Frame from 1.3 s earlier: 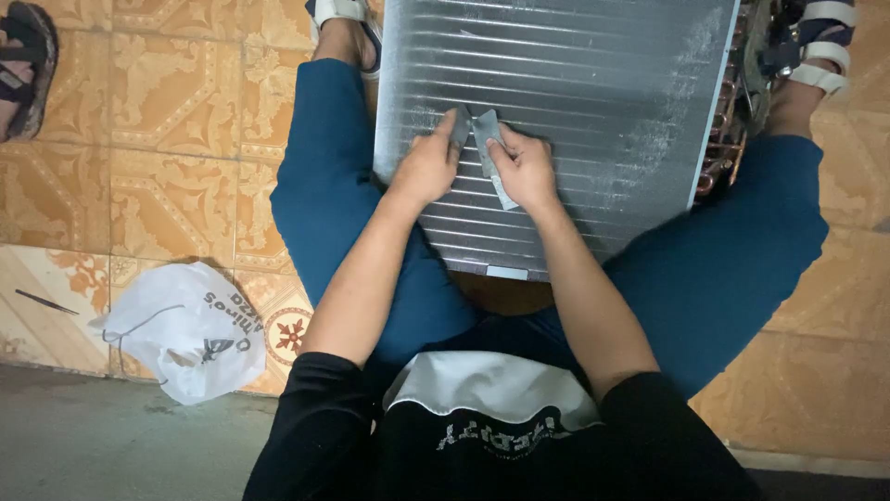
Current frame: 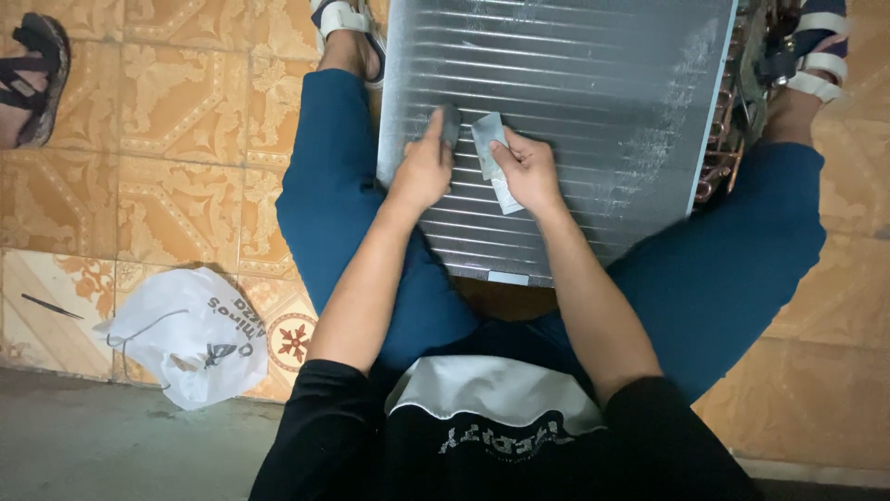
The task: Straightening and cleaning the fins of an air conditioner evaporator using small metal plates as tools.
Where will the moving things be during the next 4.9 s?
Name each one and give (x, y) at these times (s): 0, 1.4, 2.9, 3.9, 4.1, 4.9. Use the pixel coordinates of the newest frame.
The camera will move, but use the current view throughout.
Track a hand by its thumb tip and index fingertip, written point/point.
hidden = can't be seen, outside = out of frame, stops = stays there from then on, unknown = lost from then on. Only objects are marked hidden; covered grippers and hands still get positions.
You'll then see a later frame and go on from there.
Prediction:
small gray metal plate: (449, 127) (485, 141) (433, 132) (427, 142) (429, 140) (422, 136)
small gray metal plate: (494, 157) (656, 174) (636, 174) (632, 184) (628, 180) (628, 178)
left hand: (443, 144)/(436, 115) (484, 158)/(480, 124) (431, 154)/(423, 112) (430, 181)/(417, 112) (432, 178)/(418, 108) (428, 174)/(400, 108)
right hand: (492, 147)/(493, 129) (659, 175)/(664, 161) (653, 216)/(643, 161) (657, 220)/(644, 180) (652, 219)/(642, 179) (652, 216)/(641, 170)

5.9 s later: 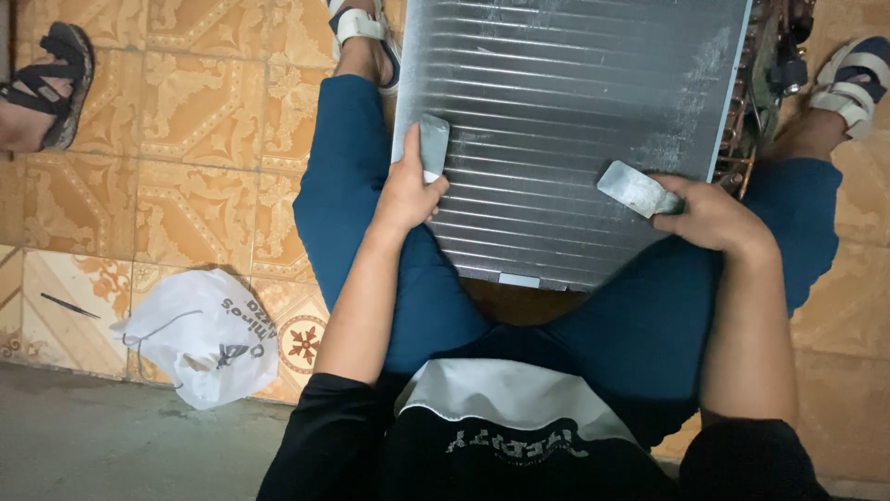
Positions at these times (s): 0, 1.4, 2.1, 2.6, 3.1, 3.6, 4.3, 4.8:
small gray metal plate: (638, 191) (641, 190) (644, 189) (648, 188) (647, 188) (645, 189) (614, 164) (508, 161)
left hand: (438, 185)/(416, 120) (441, 198)/(428, 131) (443, 197)/(430, 133) (441, 200)/(430, 134) (444, 198)/(431, 135) (440, 199)/(429, 136) (439, 185)/(416, 128) (443, 175)/(431, 137)
right hand: (663, 227)/(649, 179) (666, 228)/(651, 184) (668, 227)/(656, 181) (672, 226)/(663, 181) (669, 227)/(660, 181) (667, 225)/(668, 192) (630, 209)/(638, 166) (515, 191)/(525, 155)

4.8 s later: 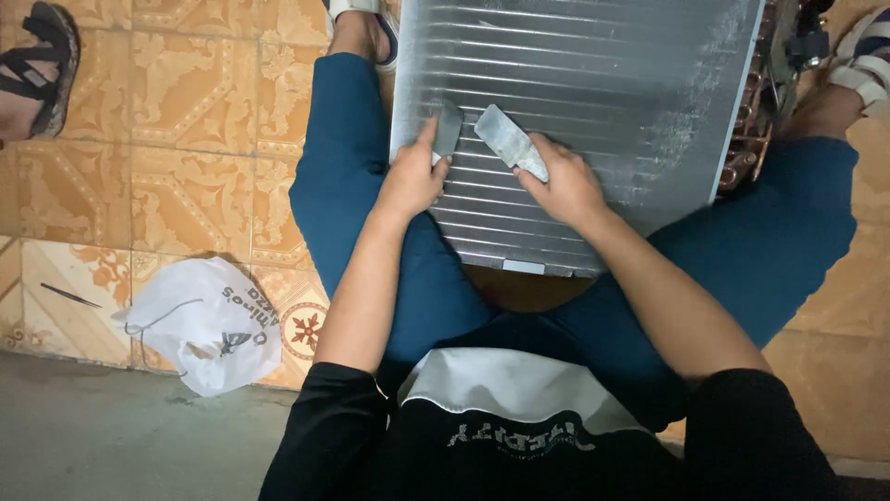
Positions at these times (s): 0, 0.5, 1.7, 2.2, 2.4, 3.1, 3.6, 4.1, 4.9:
small gray metal plate: (446, 132) (452, 137) (450, 137) (539, 195) (605, 197) (629, 198) (633, 193) (632, 191) (625, 194)
small gray metal plate: (512, 143) (505, 143) (541, 142) (706, 170) (697, 189) (689, 195) (692, 198) (686, 193) (678, 200)
left hand: (444, 158)/(432, 119) (447, 157)/(436, 126) (451, 167)/(437, 130) (534, 214)/(536, 181) (601, 218)/(602, 188) (629, 214)/(618, 193) (633, 209)/(622, 185) (624, 207)/(625, 185) (619, 207)/(618, 186)
right hand: (519, 174)/(529, 138) (509, 170)/(528, 140) (539, 170)/(560, 137) (703, 194)/(721, 182) (702, 204)/(708, 195) (690, 203)/(693, 195) (694, 210)/(695, 198) (687, 206)/(690, 192) (678, 212)/(677, 202)

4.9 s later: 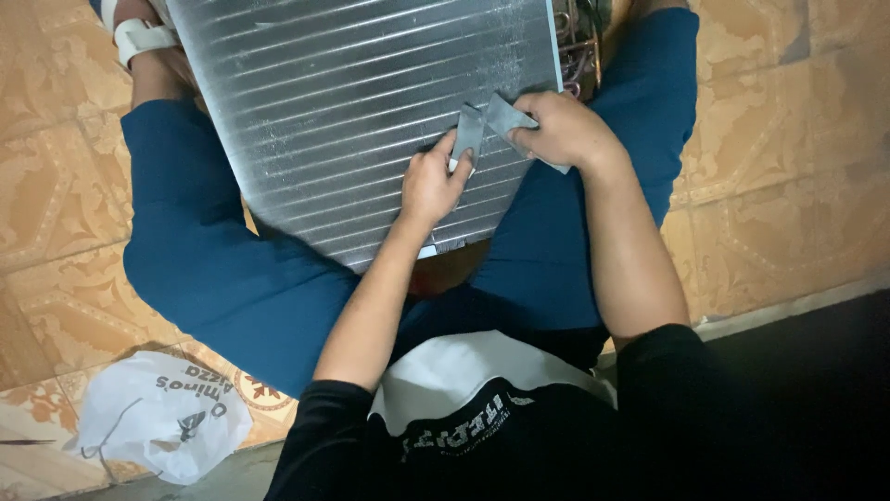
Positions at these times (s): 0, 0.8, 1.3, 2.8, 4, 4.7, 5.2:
small gray metal plate: (467, 138) (427, 126) (376, 138) (376, 138) (376, 138) (376, 138) (390, 134)
left hand: (464, 155)/(458, 131) (428, 147)/(415, 121) (452, 158)/(429, 107) (486, 184)/(465, 134) (479, 183)/(465, 133) (470, 184)/(460, 139) (393, 156)/(360, 153)

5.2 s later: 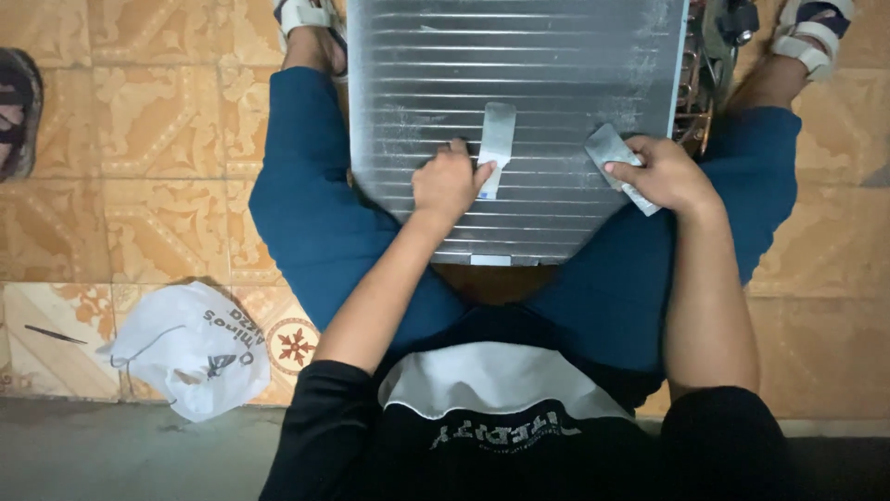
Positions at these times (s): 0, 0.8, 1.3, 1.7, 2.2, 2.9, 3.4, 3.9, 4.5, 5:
small gray metal plate: (494, 147) (377, 116) (493, 127) (570, 159) (594, 156) (593, 158) (592, 158) (564, 157) (333, 119) (312, 108)
small gray metal plate: (617, 163) (614, 166) (644, 135) (642, 151) (654, 155) (645, 151) (643, 152) (634, 148) (621, 151) (582, 154)
left hand: (489, 167)/(457, 158) (361, 132)/(352, 140) (481, 150)/(483, 151) (555, 175)/(553, 189) (579, 176)/(571, 186) (577, 175)/(574, 187) (575, 172)/(572, 182) (549, 175)/(551, 177) (334, 147)/(324, 118) (310, 135)/(305, 112)
right hand: (607, 170)/(619, 156) (607, 173)/(614, 164) (640, 134)/(645, 131) (646, 153)/(657, 153) (659, 156)/(667, 150) (649, 153)/(654, 149) (648, 151)/(652, 149) (639, 156)/(650, 146) (625, 157)/(641, 148) (584, 162)/(594, 155)

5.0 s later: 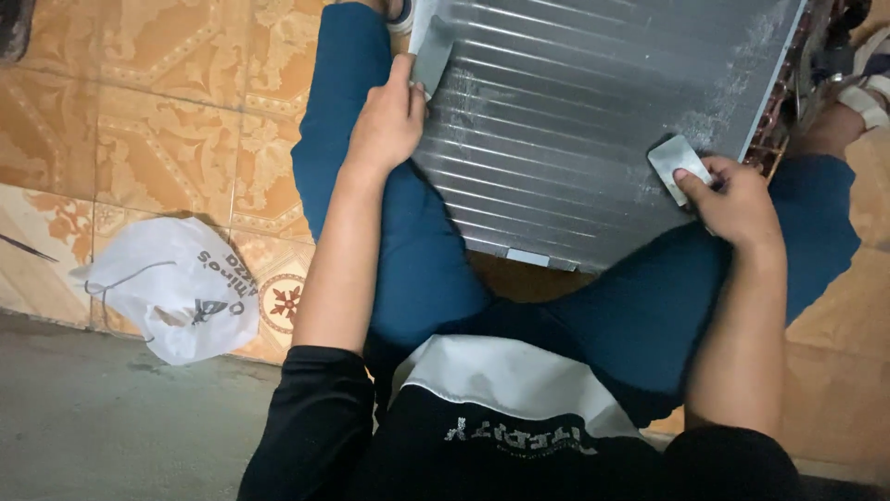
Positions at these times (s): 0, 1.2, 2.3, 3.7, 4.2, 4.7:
small gray metal plate: (431, 60) (449, 99) stops
small gray metal plate: (681, 170) (499, 121) (495, 128) (489, 123) stops
left hand: (416, 90)/(415, 62) (431, 114)/(433, 92) (431, 116)/(431, 101) stops
right hand: (684, 179)/(691, 173) (500, 124)/(498, 119) (496, 128)/(490, 122) (494, 124)/(493, 126) (494, 126)/(489, 119) (491, 125)/(486, 118)

